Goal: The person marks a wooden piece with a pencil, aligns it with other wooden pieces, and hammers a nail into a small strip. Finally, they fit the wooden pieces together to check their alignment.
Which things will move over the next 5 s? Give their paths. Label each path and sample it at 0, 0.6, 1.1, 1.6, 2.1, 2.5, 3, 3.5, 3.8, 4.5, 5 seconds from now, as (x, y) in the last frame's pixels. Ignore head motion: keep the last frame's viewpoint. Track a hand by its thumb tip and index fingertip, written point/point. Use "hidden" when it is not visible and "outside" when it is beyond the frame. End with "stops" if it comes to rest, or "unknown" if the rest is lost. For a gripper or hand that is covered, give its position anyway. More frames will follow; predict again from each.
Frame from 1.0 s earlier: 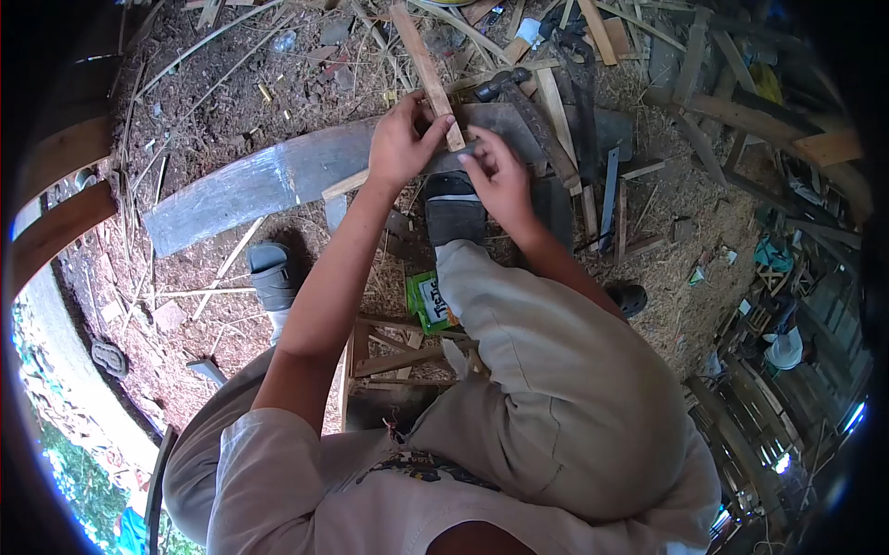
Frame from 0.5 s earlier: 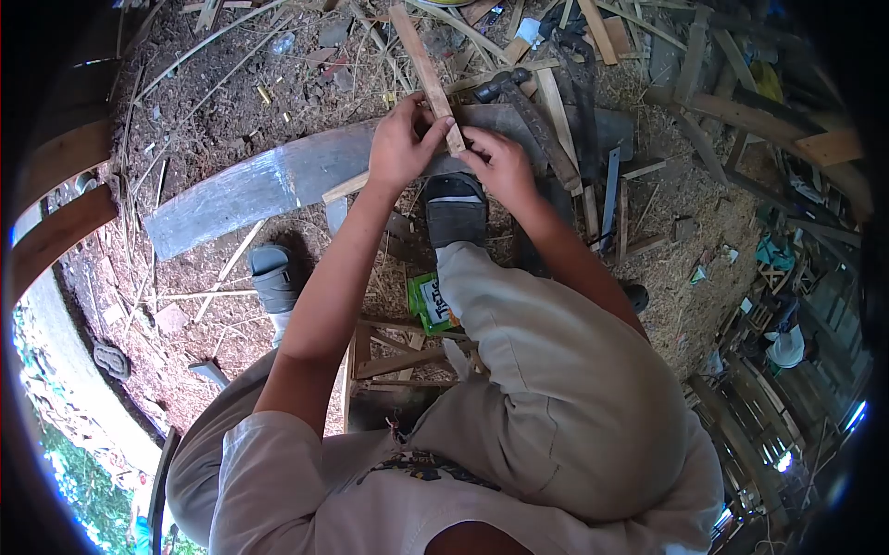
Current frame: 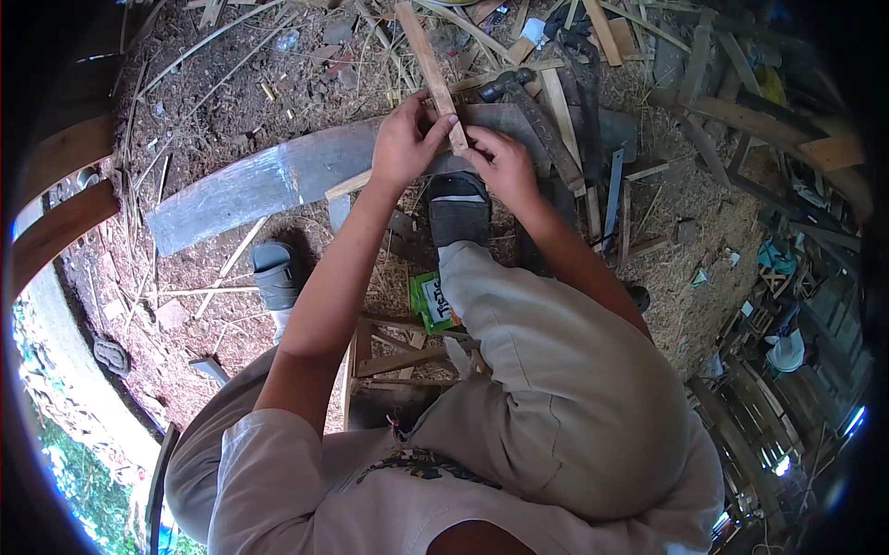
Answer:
hammer with wooden handle: (535, 119) (535, 119) (535, 119) (535, 119) (535, 119) (535, 119) (535, 119) (535, 119) (535, 119) (536, 121) (559, 138)
right hand: (461, 149)/(466, 126) (461, 149)/(465, 127) (462, 149)/(466, 128) (460, 150)/(466, 128) (460, 150)/(467, 128) (481, 155)/(492, 129) (463, 147)/(470, 123) (463, 150)/(471, 129) (465, 151)/(470, 131) (528, 92)/(519, 105) (535, 175)/(532, 172)

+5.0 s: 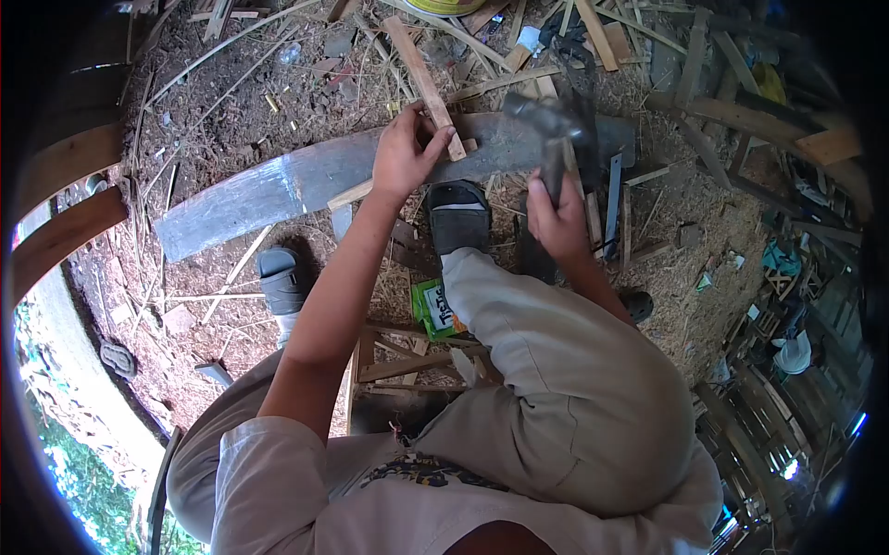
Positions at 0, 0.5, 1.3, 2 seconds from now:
hammer with wooden handle: (553, 144) (501, 186) (516, 191) (531, 204)
right hand: (530, 182)/(528, 178) (506, 215)/(507, 201) (512, 218)/(512, 208) (512, 222)/(515, 208)

